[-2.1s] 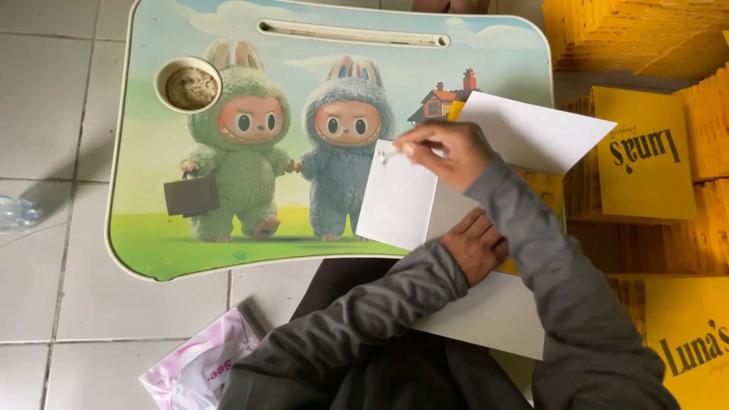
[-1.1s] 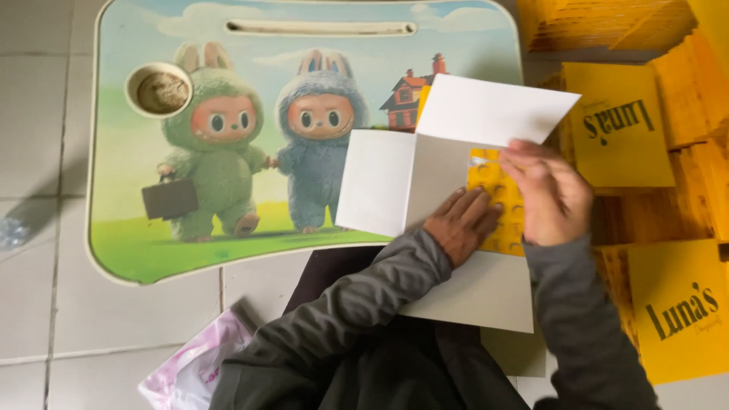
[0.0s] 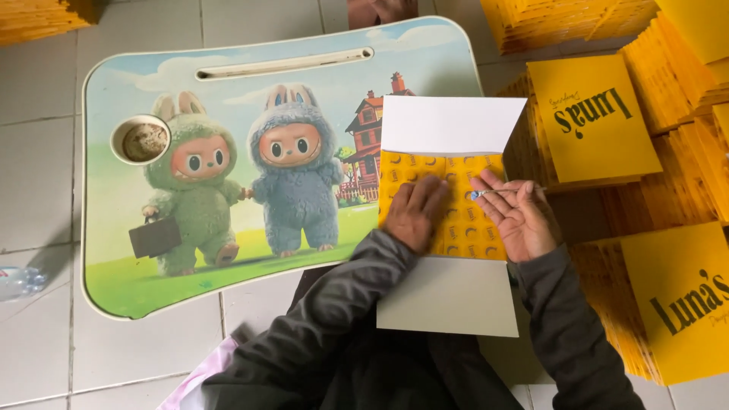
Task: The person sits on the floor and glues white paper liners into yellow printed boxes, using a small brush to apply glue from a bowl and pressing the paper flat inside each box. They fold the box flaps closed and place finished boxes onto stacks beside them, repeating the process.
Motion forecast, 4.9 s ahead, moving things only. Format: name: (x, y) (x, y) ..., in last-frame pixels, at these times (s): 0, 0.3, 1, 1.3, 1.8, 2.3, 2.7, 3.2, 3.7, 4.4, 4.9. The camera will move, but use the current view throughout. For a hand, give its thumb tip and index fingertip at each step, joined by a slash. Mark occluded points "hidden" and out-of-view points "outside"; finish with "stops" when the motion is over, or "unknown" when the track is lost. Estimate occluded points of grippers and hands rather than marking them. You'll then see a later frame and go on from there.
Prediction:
yellow Luna's box with white inner flaps: (444, 207) (446, 208) (450, 195) (454, 191) (450, 191) (452, 191) (445, 204) (434, 208) stops
small glue brush: (497, 191) (500, 191) (546, 255) (543, 252) (546, 252) (553, 251) (557, 258) (513, 152) (510, 116) (506, 115) (505, 90)
left hand: (443, 205)/(449, 182) (443, 203)/(443, 167) (462, 217)/(452, 169) (464, 213)/(457, 167) (461, 211)/(453, 166) (463, 212)/(455, 166) (463, 206)/(446, 171) (457, 192)/(457, 155) stops
right hand: (530, 184)/(508, 188) (532, 185)/(510, 187) (546, 256)/(551, 254) (541, 247)/(544, 249) (563, 251)/(557, 255) (564, 251)/(564, 255) (578, 255)/(575, 260) (539, 150)/(532, 155) (534, 105)/(528, 112) (527, 103)/(524, 108) (525, 78)/(517, 87)

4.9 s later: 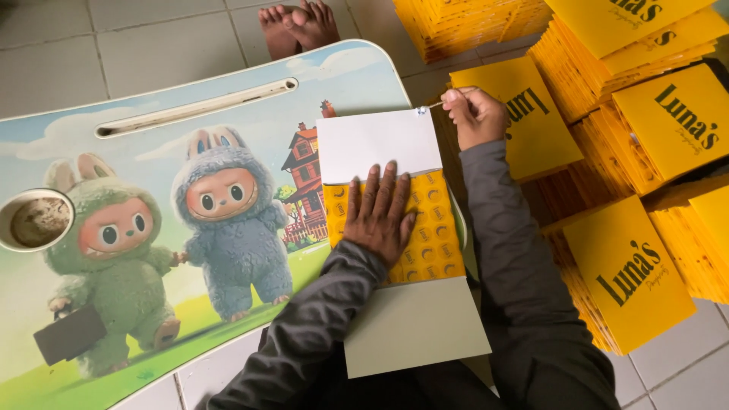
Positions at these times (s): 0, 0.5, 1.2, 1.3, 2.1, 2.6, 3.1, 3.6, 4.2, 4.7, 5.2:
small glue brush: (436, 105) (405, 113) (357, 114) (387, 113) (332, 115) (331, 143) (329, 166) (410, 128) (462, 235) (466, 202) (496, 202)
left hand: (412, 212)/(406, 174) (410, 211)/(404, 175) (412, 212)/(405, 173) (411, 212)/(404, 174) (411, 210)/(407, 174) (413, 210)/(406, 177) (412, 210)/(401, 177) (414, 209)/(399, 175) (421, 89)/(397, 108) (407, 221)/(415, 202) (418, 233)/(425, 197)
right hand: (453, 92)/(447, 101) (413, 99)/(412, 98) (358, 109)/(356, 109) (392, 105)/(389, 104) (329, 109)/(327, 113) (334, 132)/(332, 134) (333, 153)/(333, 156) (454, 121)/(440, 121) (482, 204)/(468, 225) (481, 160)/(467, 180) (535, 169)/(514, 182)

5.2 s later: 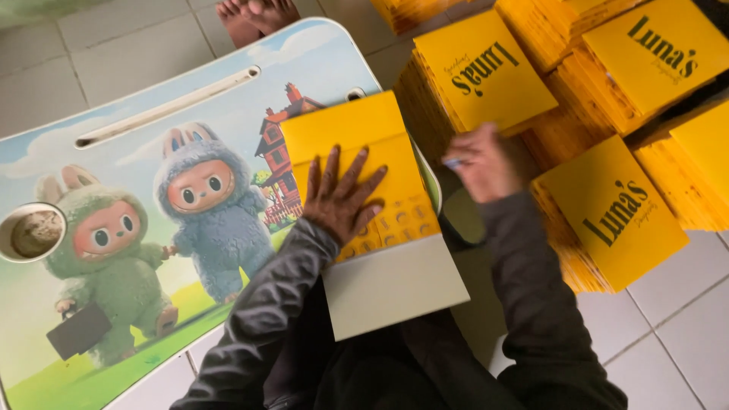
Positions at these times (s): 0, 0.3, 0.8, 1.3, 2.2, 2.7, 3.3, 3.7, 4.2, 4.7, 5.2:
yellow Luna's box with white inner flaps: (364, 194) (356, 157) (354, 150) (355, 150) (349, 149) (346, 150) (342, 151) (346, 152) (337, 145) (329, 144) (328, 144)
small glue brush: (459, 163) (507, 208) (484, 219) (490, 218) (482, 232) (472, 227) (451, 220) (441, 193) (472, 227) (419, 244) (385, 270)
left hand: (385, 203)/(386, 167) (371, 167)/(382, 142) (391, 181)/(385, 139) (400, 210)/(381, 144) (400, 202)/(374, 140) (398, 203)/(371, 139) (396, 203)/(370, 138) (398, 205)/(372, 139) (394, 187)/(369, 134) (388, 182)/(357, 131) (387, 182)/(357, 132)
right hand: (492, 125)/(474, 140) (518, 202)/(520, 203) (487, 216)/(484, 216) (506, 217)/(501, 216) (491, 230)/(489, 231) (493, 226)/(493, 222) (465, 214)/(463, 214) (458, 186)/(452, 188) (499, 225)/(488, 223) (432, 255)/(425, 249) (399, 286)/(389, 284)

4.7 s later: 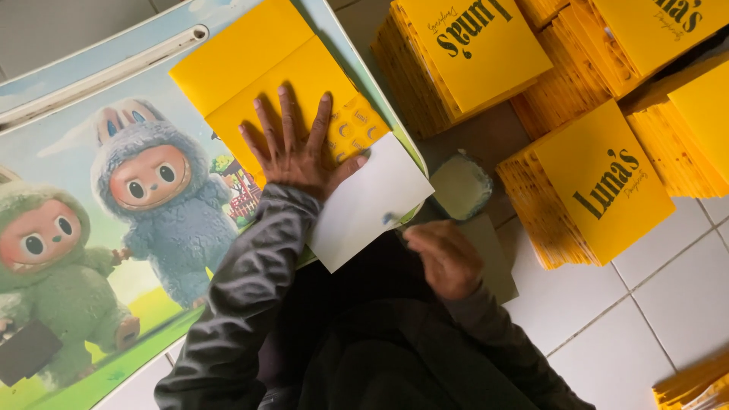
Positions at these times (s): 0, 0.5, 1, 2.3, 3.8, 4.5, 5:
yellow Luna's box with white inner flaps: (296, 114) (296, 114) (298, 115) (302, 116) (299, 134) (300, 133) (305, 136)
small glue brush: (399, 227) (363, 256) (372, 246) (460, 212) (395, 234) (357, 269) (299, 234)
left hand: (365, 157)/(329, 98) (364, 157)/(329, 99) (373, 168)/(324, 97) (375, 171)/(325, 102) (373, 185)/(330, 106) (372, 182)/(332, 110) (329, 163)/(327, 125)
right hand: (413, 238)/(405, 232) (378, 273)/(367, 271) (384, 267)/(375, 258) (467, 212)/(469, 212) (411, 249)/(404, 244) (370, 283)/(363, 278) (309, 239)/(300, 233)

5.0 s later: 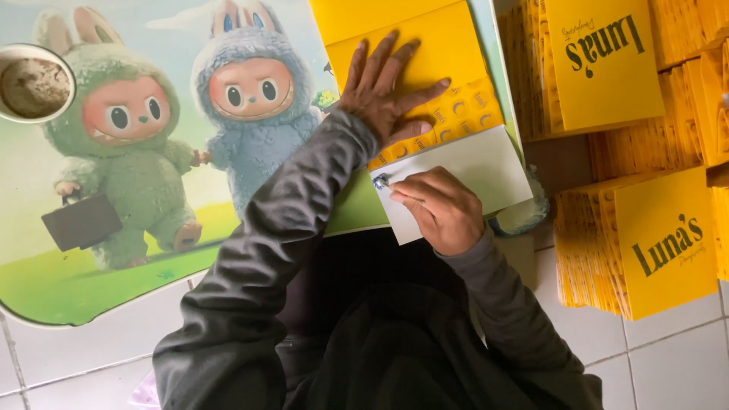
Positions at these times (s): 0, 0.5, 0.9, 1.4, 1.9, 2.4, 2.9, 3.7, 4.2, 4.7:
yellow Luna's box with white inner flaps: (416, 87) (414, 87) (416, 93) (421, 97) (429, 87) (432, 94) (435, 86) (429, 99) (419, 85) (406, 93)
small glue brush: (391, 186) (390, 197) (505, 270) (439, 227) (553, 235) hidden hidden hidden hidden hidden
small white wiping wad: hidden hidden hidden hidden hidden hidden (541, 177) (415, 120) (336, 122) (384, 121)
left hand: (431, 124)/(442, 82) (432, 126)/(443, 82) (432, 133)/(445, 92) (444, 82)/(429, 80) (438, 137)/(466, 112) (456, 149)/(464, 130) (465, 172)/(481, 126) (443, 182)/(473, 163) (433, 176)/(438, 169) (439, 187)/(466, 172)
right hand: (397, 194)/(395, 185) (398, 200)/(393, 192) (538, 276)/(532, 270) (466, 206)/(450, 217) (533, 235)/(538, 222) (451, 215)/(454, 204) (521, 188)/(548, 175) (419, 123)/(421, 127) (345, 121)/(343, 117) (384, 130)/(384, 127)

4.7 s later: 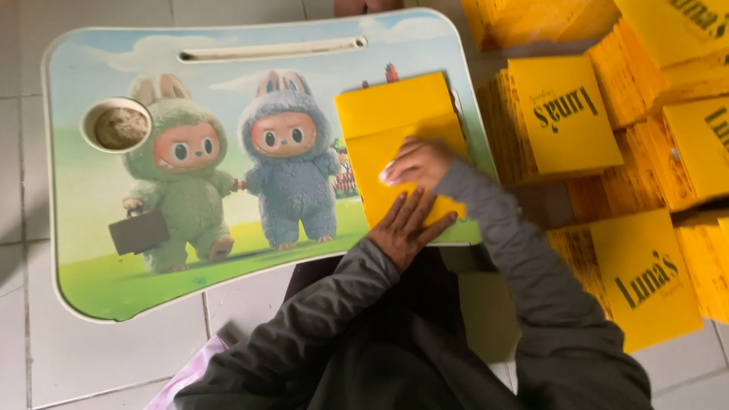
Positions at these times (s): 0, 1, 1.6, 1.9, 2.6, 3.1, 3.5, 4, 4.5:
yellow Luna's box with white inner flaps: (406, 154) (408, 149) (411, 152) (409, 148) (426, 166) (405, 92) (548, 145) (665, 111) (656, 115)
small white wiping wad: (388, 177) (385, 145) (440, 116) (454, 178) (493, 253) hidden hidden hidden hidden
left hand: (436, 229)/(458, 215) (443, 214)/(456, 203) (448, 215)/(475, 201) (450, 218)/(473, 205) (435, 242)/(456, 186) (369, 133)/(370, 115) (495, 66)/(492, 81) (581, 33)/(582, 43) (599, 87)/(617, 61)
right hand: (388, 183)/(389, 181) (389, 150)/(389, 147) (440, 116)/(438, 114) (456, 181)/(448, 184) (500, 242)/(501, 242) (441, 272)/(442, 259) (612, 239)/(639, 195) (683, 170)/outside unknown

